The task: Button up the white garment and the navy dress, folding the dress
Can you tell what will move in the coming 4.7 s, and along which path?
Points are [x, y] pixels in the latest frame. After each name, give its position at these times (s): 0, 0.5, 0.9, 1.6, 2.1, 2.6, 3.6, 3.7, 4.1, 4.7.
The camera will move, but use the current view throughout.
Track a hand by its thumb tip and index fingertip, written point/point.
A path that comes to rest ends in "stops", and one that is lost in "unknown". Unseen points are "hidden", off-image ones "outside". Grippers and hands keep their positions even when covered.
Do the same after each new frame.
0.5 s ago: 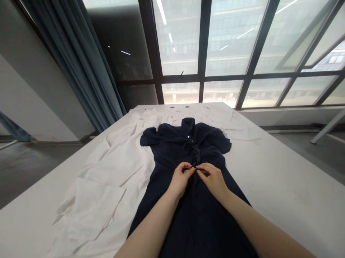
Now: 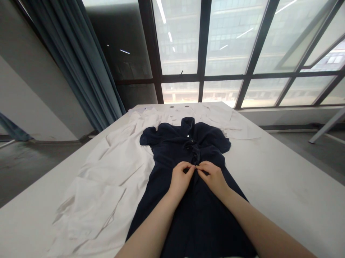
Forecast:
left hand: [195, 167]/[196, 169] [191, 175]/[188, 176] [188, 186]/[188, 182] [190, 192]/[191, 190] [188, 193]/[190, 193] [187, 192]/[190, 192] [194, 196]/[197, 194] stops
right hand: [200, 170]/[195, 169] [205, 174]/[205, 169] [200, 180]/[202, 181] [203, 197]/[203, 198] [197, 186]/[202, 192] [204, 180]/[203, 180] [201, 198]/[200, 196] [204, 198]/[200, 196] [202, 194]/[200, 192] [200, 195]/[199, 196]

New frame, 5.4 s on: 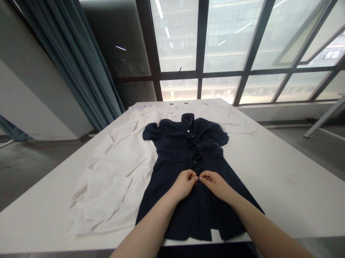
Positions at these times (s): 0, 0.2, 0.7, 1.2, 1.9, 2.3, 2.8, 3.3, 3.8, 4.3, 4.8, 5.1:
left hand: [198, 177]/[197, 181] [197, 177]/[197, 180] [197, 177]/[194, 179] [198, 176]/[194, 175] [199, 176]/[195, 172] [198, 176]/[196, 176] [197, 176]/[194, 175] [199, 176]/[195, 174] [200, 177]/[195, 174] [200, 175]/[195, 170] [201, 177]/[195, 172] [200, 178]/[193, 172]

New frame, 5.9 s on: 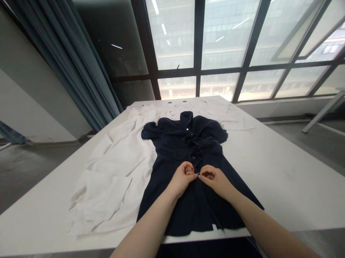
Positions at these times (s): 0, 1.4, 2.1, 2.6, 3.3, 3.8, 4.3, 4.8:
right hand: [200, 177]/[200, 179] [202, 174]/[199, 171] [202, 173]/[201, 173] [204, 173]/[202, 175] [204, 174]/[201, 176] [203, 174]/[200, 175] [202, 173]/[201, 175] [202, 175]/[202, 178]

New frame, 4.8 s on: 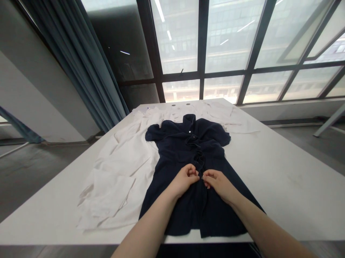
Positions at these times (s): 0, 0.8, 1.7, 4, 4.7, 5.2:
navy short-sleeved dress: [199, 170] [193, 173] [191, 155] [190, 156] [188, 150] [189, 154]
left hand: [200, 179]/[195, 174] [164, 194]/[167, 181] [170, 120]/[170, 121] [146, 128]/[142, 124] [177, 118]/[179, 118] [184, 123]/[184, 121]
right hand: [203, 177]/[203, 180] [233, 186]/[227, 177] [207, 118]/[207, 119] [219, 126]/[219, 121] [196, 118]/[193, 118] [192, 122]/[194, 119]

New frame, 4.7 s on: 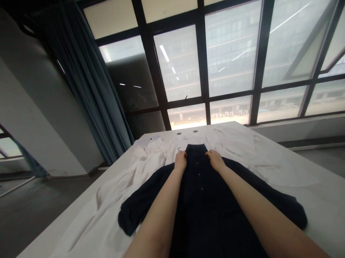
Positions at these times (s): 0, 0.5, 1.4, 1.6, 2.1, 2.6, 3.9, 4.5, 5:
navy short-sleeved dress: [205, 215] [207, 223] outside outside hidden outside outside hidden outside
left hand: [185, 159]/[187, 157] [194, 165]/[193, 160] outside unknown
right hand: [210, 159]/[205, 157] [205, 163]/[207, 157] unknown

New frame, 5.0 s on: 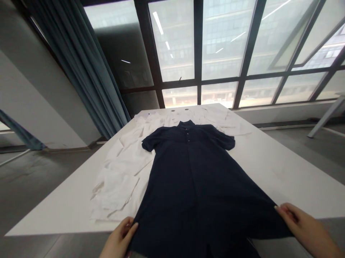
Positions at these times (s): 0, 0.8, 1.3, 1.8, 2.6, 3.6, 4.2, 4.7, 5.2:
navy short-sleeved dress: [193, 177] [193, 173] [192, 172] [189, 165] [186, 161] [189, 163] [187, 161] [186, 157] [183, 155]
left hand: [139, 222]/[137, 226] [186, 160]/[184, 152] [148, 141]/[145, 141] [138, 134]/[138, 135] [143, 130]/[142, 130] [157, 145]/[155, 147] [158, 155]/[155, 156] [156, 148]/[157, 144] [157, 150]/[159, 141]

